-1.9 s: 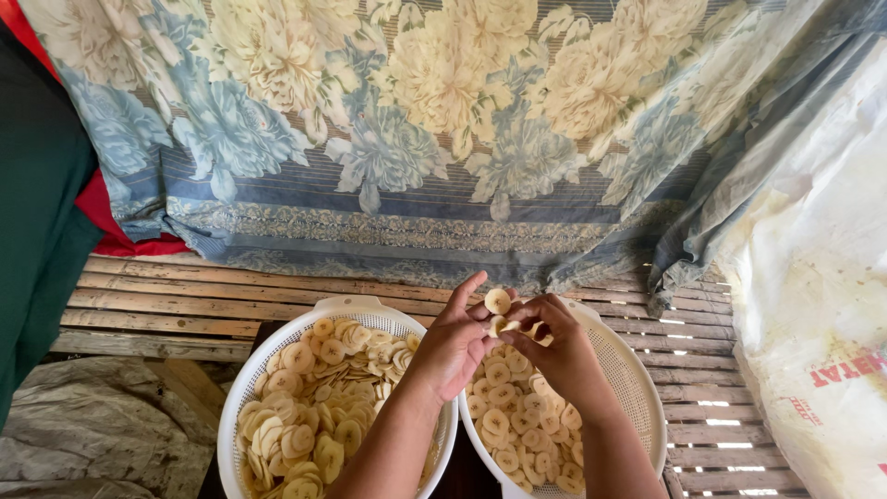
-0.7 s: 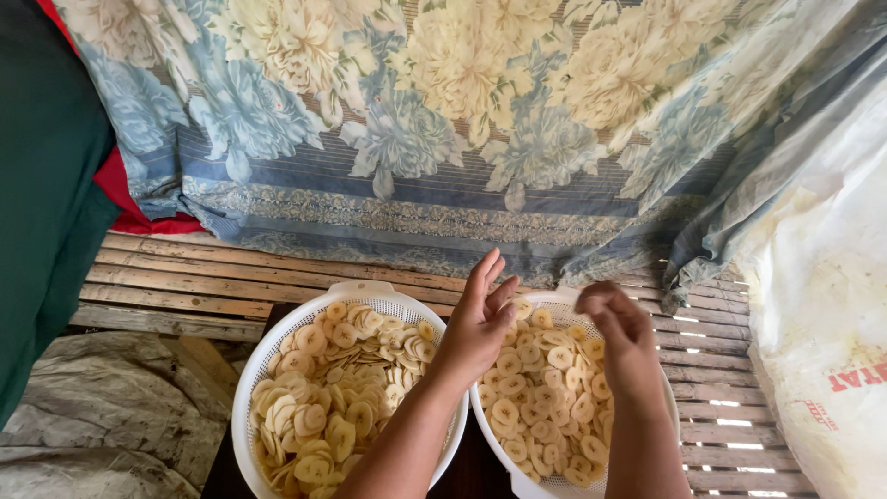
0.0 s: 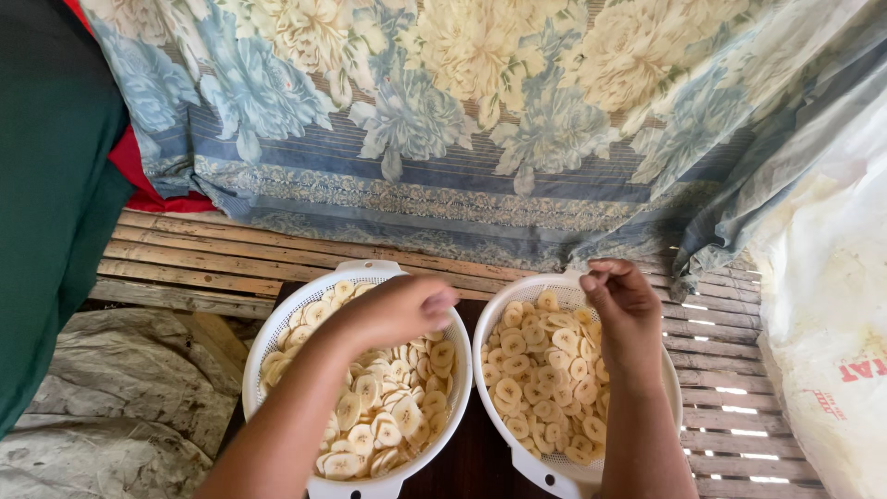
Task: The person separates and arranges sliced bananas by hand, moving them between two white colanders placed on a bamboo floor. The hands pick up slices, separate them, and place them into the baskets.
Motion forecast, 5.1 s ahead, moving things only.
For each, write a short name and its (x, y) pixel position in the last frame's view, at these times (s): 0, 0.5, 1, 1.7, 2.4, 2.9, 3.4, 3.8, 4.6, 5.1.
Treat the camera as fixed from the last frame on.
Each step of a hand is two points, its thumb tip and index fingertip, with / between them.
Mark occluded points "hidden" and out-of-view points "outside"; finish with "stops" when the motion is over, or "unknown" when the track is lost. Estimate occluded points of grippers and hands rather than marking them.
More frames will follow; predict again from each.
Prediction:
stack of banana slices: hidden hidden (383, 397) (501, 297) (510, 307) (507, 303) (516, 309) (504, 301) (512, 302) (493, 285)
left hand: (453, 325)/(452, 312) (367, 411)/(380, 380) (367, 421)/(391, 398) (507, 297)/(513, 277) (512, 298)/(523, 295) (504, 291)/(514, 288) (519, 294)/(526, 298) (518, 297)/(512, 302) (513, 299)/(517, 292) (479, 265)/(497, 268)
right hand: (586, 281)/(592, 270) (600, 276)/(598, 267) (591, 280)/(585, 274) (520, 306)/(510, 283) (552, 296)/(548, 283) (579, 296)/(570, 296) (549, 295)/(544, 286) (526, 313)/(524, 289) (538, 299)/(536, 285) (577, 281)/(571, 283)

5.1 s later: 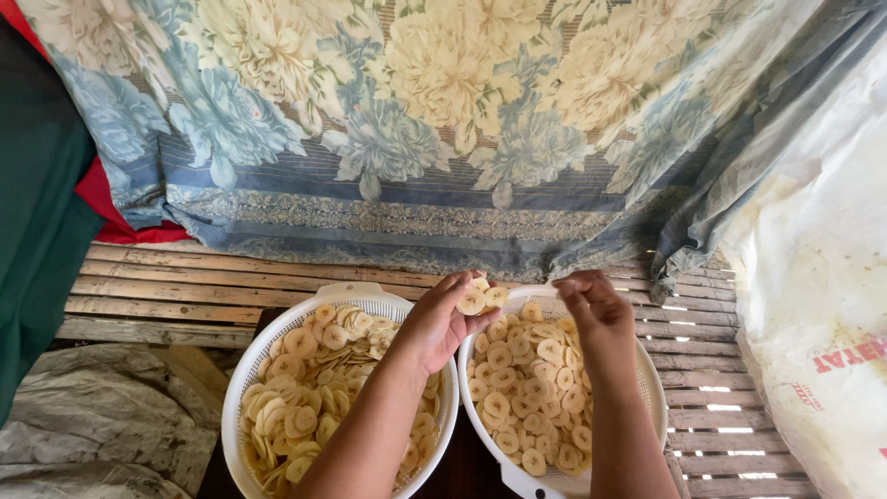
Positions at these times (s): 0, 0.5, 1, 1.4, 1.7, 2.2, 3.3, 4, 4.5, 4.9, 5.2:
stack of banana slices: (480, 295) (485, 301) (481, 290) (478, 288) (479, 290) (476, 287) (487, 318) (494, 309) stops
left hand: (464, 276)/(482, 278) (471, 284)/(491, 278) (477, 286)/(484, 270) (492, 301)/(485, 269) (488, 295)/(487, 275) (486, 291)/(483, 275) (475, 279)/(503, 302) (489, 307)/(499, 285) (488, 305)/(498, 284) (492, 309)/(500, 285) (494, 310)/(504, 285)
right hand: (562, 287)/(556, 288) (494, 316)/(500, 290) (502, 313)/(502, 287) (504, 306)/(505, 280) (509, 305)/(509, 285) (542, 293)/(544, 295) (503, 321)/(501, 290) (506, 313)/(502, 303) (500, 318)/(499, 302) (505, 311)/(501, 303) (507, 311)/(504, 299)

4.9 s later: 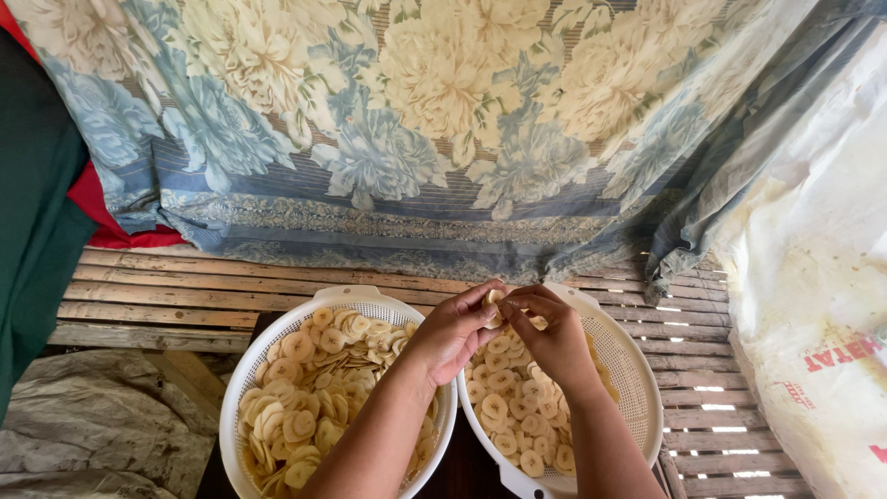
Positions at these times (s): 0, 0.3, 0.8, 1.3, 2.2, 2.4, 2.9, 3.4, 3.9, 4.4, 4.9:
stack of banana slices: (495, 308) (496, 308) (482, 296) (498, 306) (495, 288) (513, 292) (509, 291) (490, 282) (498, 289) stops
left hand: (493, 309)/(501, 285) (494, 309)/(504, 285) (479, 287)/(489, 273) (484, 295)/(502, 282) (490, 291)/(497, 268) (516, 313)/(523, 273) (512, 303)/(516, 268) (480, 284)/(488, 262) (490, 291)/(500, 272) (480, 292)/(490, 273) (483, 292)/(492, 272)
right hand: (506, 311)/(501, 302) (508, 311)/(504, 299) (570, 293)/(566, 290) (535, 295)/(532, 279) (522, 298)/(527, 290) (513, 296)/(519, 288) (522, 297)/(524, 280) (551, 286)/(547, 285) (499, 310)/(502, 291) (540, 291)/(543, 282) (514, 298)/(513, 287)

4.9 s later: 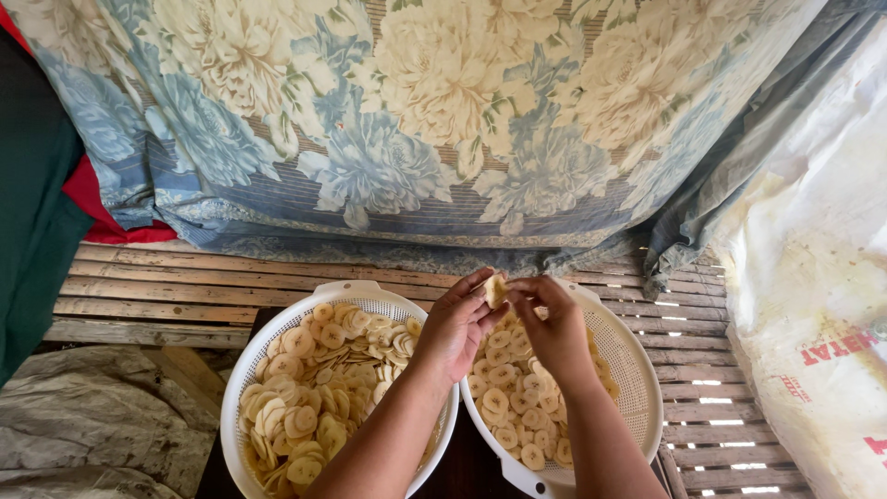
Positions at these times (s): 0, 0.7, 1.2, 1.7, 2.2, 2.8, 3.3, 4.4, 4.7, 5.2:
large clump of banana slices: hidden hidden hidden hidden hidden hidden (367, 379) (396, 322) (476, 286) (496, 291)
left hand: (482, 291)/(491, 271) (495, 306)/(494, 275) (486, 293)/(495, 286) (492, 299)/(498, 299) (493, 294)/(498, 288) (398, 342)/(380, 345) (367, 413)/(378, 377) (401, 333)/(402, 314) (479, 283)/(474, 274) (485, 286)/(492, 277)
right hand: (514, 297)/(512, 286) (513, 310)/(507, 289) (527, 296)/(527, 281) (506, 316)/(513, 299) (517, 307)/(519, 291) (547, 278)/(538, 286) (539, 284)/(531, 289) (525, 295)/(518, 295) (511, 309)/(511, 281) (519, 298)/(514, 282)

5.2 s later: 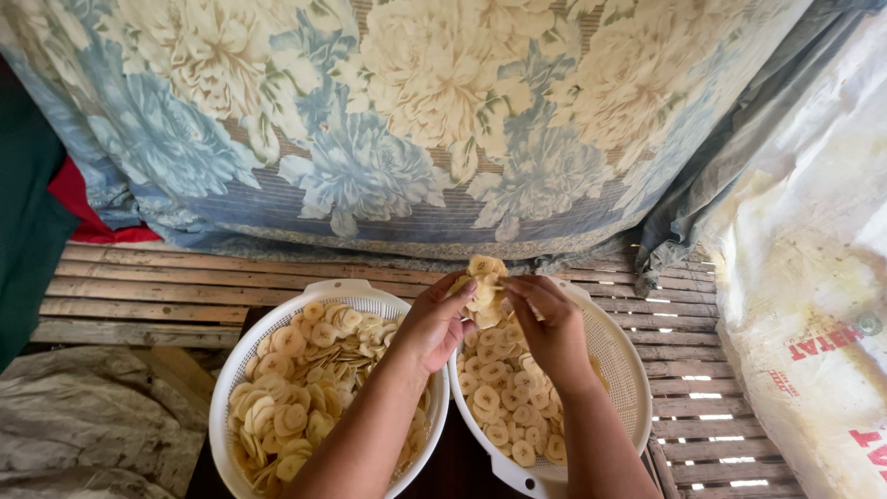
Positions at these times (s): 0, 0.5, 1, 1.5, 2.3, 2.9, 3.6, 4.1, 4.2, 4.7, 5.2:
large clump of banana slices: (484, 291) (487, 291) (489, 296) (486, 299) (501, 313) (494, 310) (480, 286) (480, 286) (479, 288) (492, 299) (489, 294)
left hand: (473, 286)/(480, 277) (473, 293)/(482, 269) (477, 295)/(487, 278) (470, 286)/(480, 278) (487, 299)/(497, 289) (496, 329)/(495, 285) (475, 309)/(471, 268) (475, 300)/(470, 266) (474, 297)/(472, 269) (487, 308)/(489, 281) (482, 301)/(481, 273)
right hand: (506, 298)/(500, 282) (497, 307)/(501, 282) (488, 311)/(494, 285) (512, 296)/(518, 286) (522, 291)/(518, 280) (498, 315)/(499, 286) (531, 305)/(526, 292) (528, 294)/(527, 296) (535, 289)/(534, 294) (499, 308)/(511, 293) (540, 284)/(548, 279)

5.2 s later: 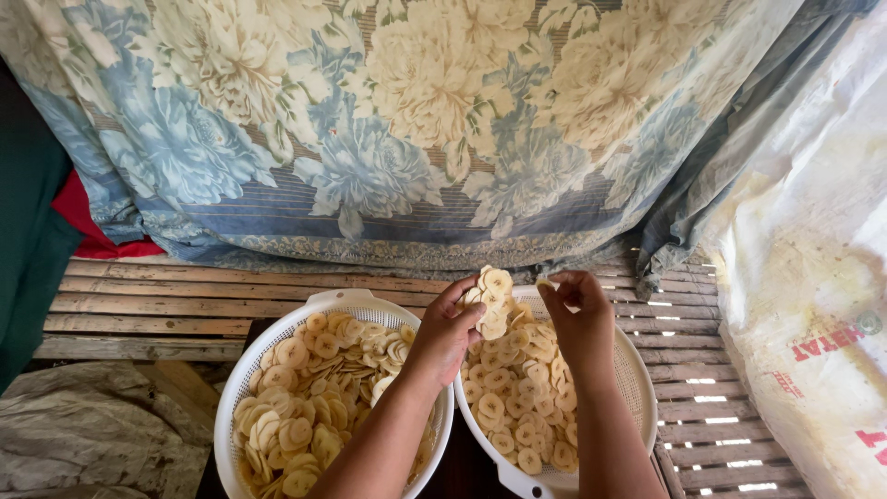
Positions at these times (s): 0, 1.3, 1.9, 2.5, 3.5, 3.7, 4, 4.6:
large clump of banana slices: (491, 299) (502, 312) (496, 311) (451, 276) (492, 305) (476, 293) (498, 290) (489, 313)
left hand: (485, 307)/(482, 279) (494, 317)/(494, 287) (496, 324)/(499, 291) (442, 288)/(440, 252) (480, 310)/(481, 280) (469, 301)/(467, 269) (488, 299)/(485, 265) (480, 321)/(479, 290)
right hand: (542, 290)/(549, 285) (523, 301)/(520, 277) (513, 302)/(516, 285) (471, 342)/(462, 334) (524, 302)/(524, 295) (560, 307)/(558, 297) (539, 296)/(533, 298) (520, 306)/(522, 296)

